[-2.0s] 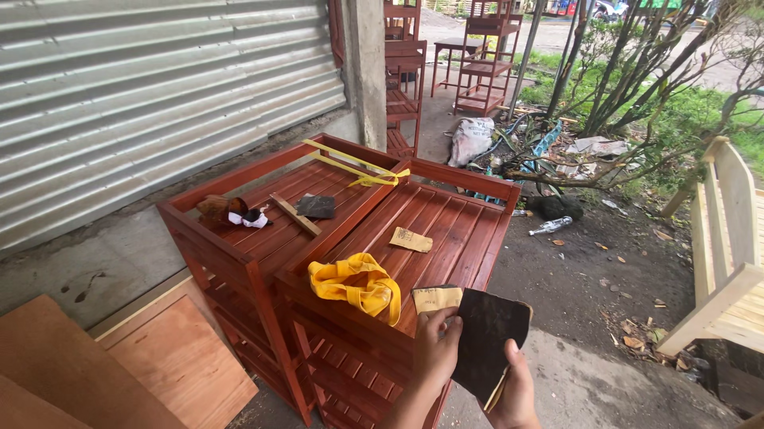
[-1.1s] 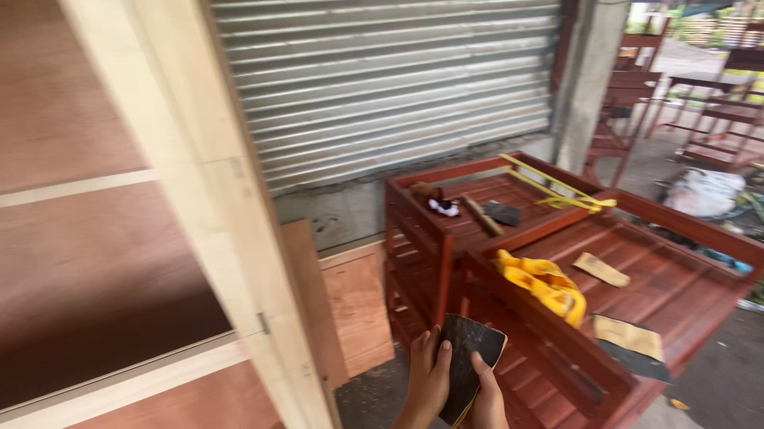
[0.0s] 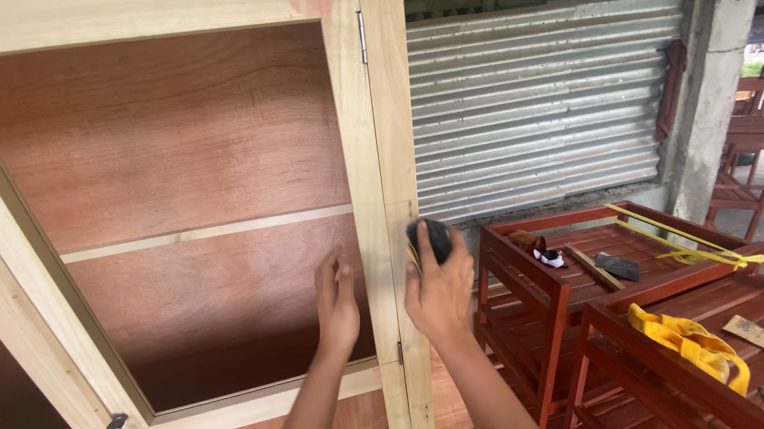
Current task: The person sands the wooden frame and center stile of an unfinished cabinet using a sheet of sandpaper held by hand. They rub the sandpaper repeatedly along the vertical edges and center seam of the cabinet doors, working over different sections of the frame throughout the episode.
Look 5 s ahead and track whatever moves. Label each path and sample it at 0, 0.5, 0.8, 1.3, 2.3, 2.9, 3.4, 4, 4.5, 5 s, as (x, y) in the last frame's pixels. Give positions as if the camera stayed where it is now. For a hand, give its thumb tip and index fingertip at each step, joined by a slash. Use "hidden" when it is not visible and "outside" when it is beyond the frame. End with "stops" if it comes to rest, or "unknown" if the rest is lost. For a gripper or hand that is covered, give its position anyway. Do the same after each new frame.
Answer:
folded black sandpaper sheet: (430, 242) (440, 164) (432, 172) (437, 228) (645, 388) (721, 418) outside (742, 427) (702, 422) (570, 382)
left hand: (345, 264)/(337, 244) (391, 176)/(402, 172) (381, 186)/(398, 179) (378, 189)/(395, 206) (628, 359)/(598, 343) outside/(702, 382) outside/(729, 387) outside/(747, 399) (698, 390)/(697, 397) (555, 361)/(545, 350)
right hand: (415, 278)/(426, 241) (401, 189)/(414, 139) (398, 202)/(409, 157) (410, 260)/(415, 220) (654, 378)/(634, 380) outside/(727, 426) outside/(751, 426) outside/(735, 412) (756, 417)/(702, 401) (658, 380)/(629, 365)

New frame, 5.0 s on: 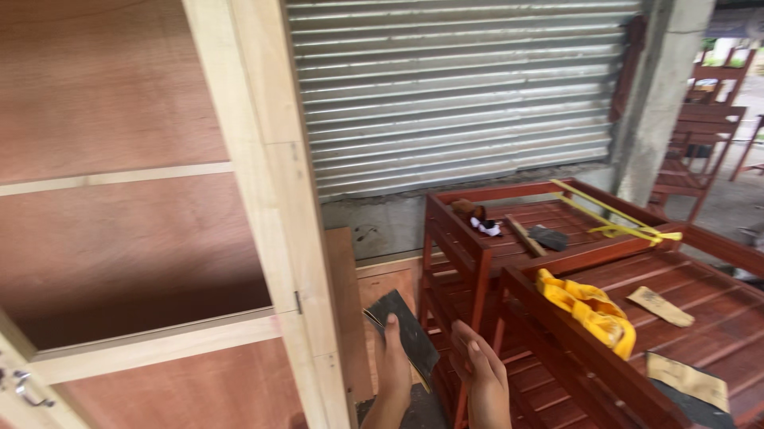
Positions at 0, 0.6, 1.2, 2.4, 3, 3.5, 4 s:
folded black sandpaper sheet: (403, 336) (146, 187) (209, 142) (243, 234) (228, 199) (189, 89) (193, 93)
left hand: (388, 315)/(392, 306) (149, 178)/(113, 169) (210, 118)/(206, 113) (237, 220)/(238, 226) (210, 175)/(219, 180) (184, 47)/(194, 78) (188, 60)/(194, 82)
right hand: (474, 332)/(460, 320) (273, 181)/(293, 155) (252, 158)/(270, 134) (259, 172)/(282, 148) (268, 171)/(282, 148) stops

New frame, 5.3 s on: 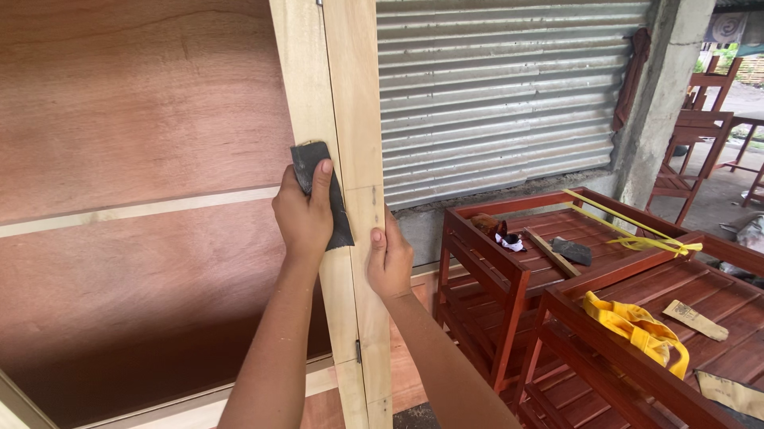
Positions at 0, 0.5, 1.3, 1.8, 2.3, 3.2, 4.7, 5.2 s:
folded black sandpaper sheet: (322, 193) (334, 271) (324, 274) (305, 101) (312, 169) (336, 318) (322, 194) (329, 262)
left hand: (329, 151)/(322, 167) (338, 242)/(326, 241) (328, 263)/(315, 261) (326, 26)/(301, 73) (320, 137)/(309, 159) (343, 296)/(333, 300) (336, 172)/(320, 185) (339, 249)/(325, 254)

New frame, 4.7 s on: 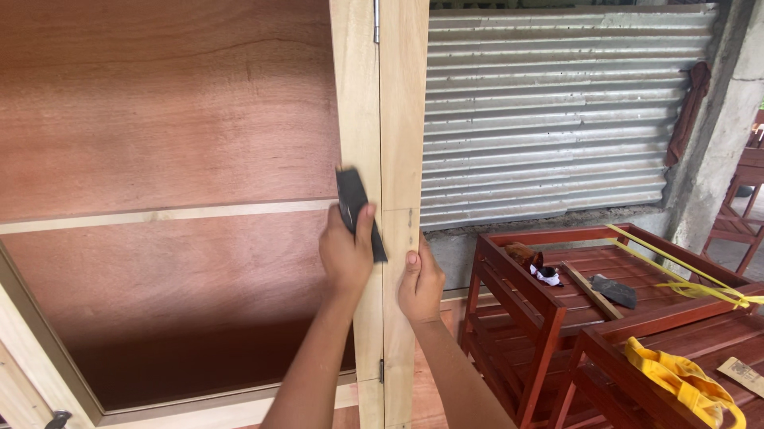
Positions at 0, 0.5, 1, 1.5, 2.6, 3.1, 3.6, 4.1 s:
folded black sandpaper sheet: (359, 214) (360, 281) (364, 334) (356, 120) (365, 330) (365, 340) (308, 305) (398, 325)
left hand: (375, 194)/(358, 206) (371, 269)/(357, 273) (374, 315)/(365, 320) (400, 41)/(350, 59) (375, 310)/(362, 313) (379, 319)/(366, 325) (317, 308)/(305, 290) (368, 322)/(410, 293)
right hand: (414, 249)/(416, 223) (410, 251)/(414, 224) (410, 250)/(413, 223) (412, 244)/(413, 215) (415, 251)/(416, 225) (412, 246)/(416, 222) (413, 261)/(415, 235) (409, 337)/(406, 292)

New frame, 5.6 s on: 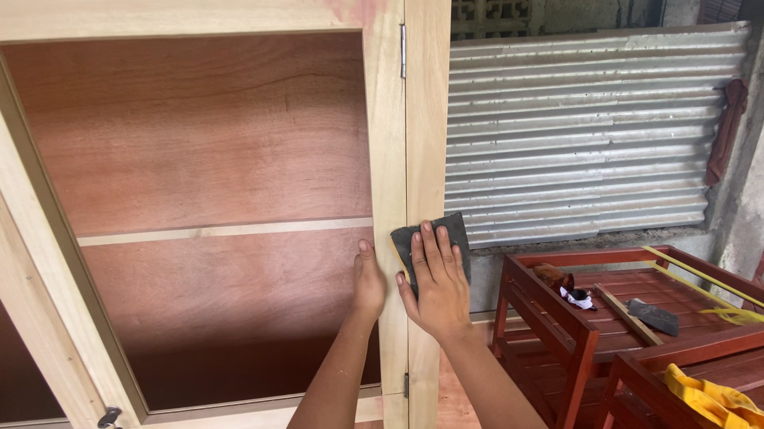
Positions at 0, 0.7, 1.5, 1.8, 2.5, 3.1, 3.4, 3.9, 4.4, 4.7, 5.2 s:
folded black sandpaper sheet: (431, 249) (426, 256) (431, 261) (428, 227) (425, 224) (429, 269) (429, 233) (422, 260) (424, 273) (418, 296) (386, 291)
left hand: (359, 219)/(400, 228) (378, 230)/(404, 248) (375, 228)/(400, 238) (376, 229)/(403, 239) (371, 231)/(398, 238) (371, 228)/(391, 250) (370, 226)/(396, 233) (380, 228)/(390, 231) (410, 286)/(372, 277) (393, 282)/(375, 283) (340, 255)/(355, 262)
right hand: (400, 277)/(417, 235) (399, 275)/(423, 235) (399, 275)/(420, 230) (395, 268)/(415, 223) (403, 262)/(412, 225) (403, 275)/(412, 239) (406, 249)/(417, 216) (402, 261)/(411, 224) (400, 292)/(448, 239) (441, 294)/(450, 259) (416, 310)/(417, 271)

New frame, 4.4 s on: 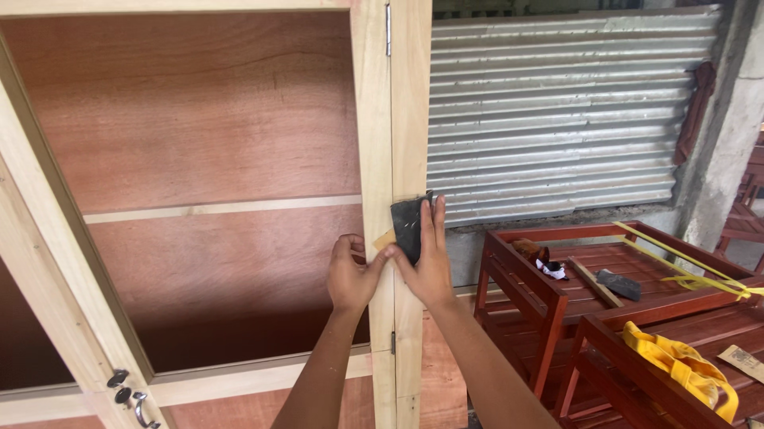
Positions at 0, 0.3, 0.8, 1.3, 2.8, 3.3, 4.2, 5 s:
folded black sandpaper sheet: (408, 229) (404, 249) (376, 240) (352, 226) (382, 129) (386, 205) (379, 135) (377, 144)
left hand: (396, 240)/(363, 235) (381, 237)/(366, 240) (336, 208)/(349, 217) (324, 195)/(338, 192) (400, 75)/(350, 53) (395, 165)/(356, 143) (388, 77)/(351, 69) (385, 82)/(350, 83)
right hand: (387, 246)/(429, 199) (423, 247)/(431, 218) (402, 255)/(402, 224) (396, 218)/(393, 190) (427, 184)/(424, 170) (425, 189)/(423, 178) stops

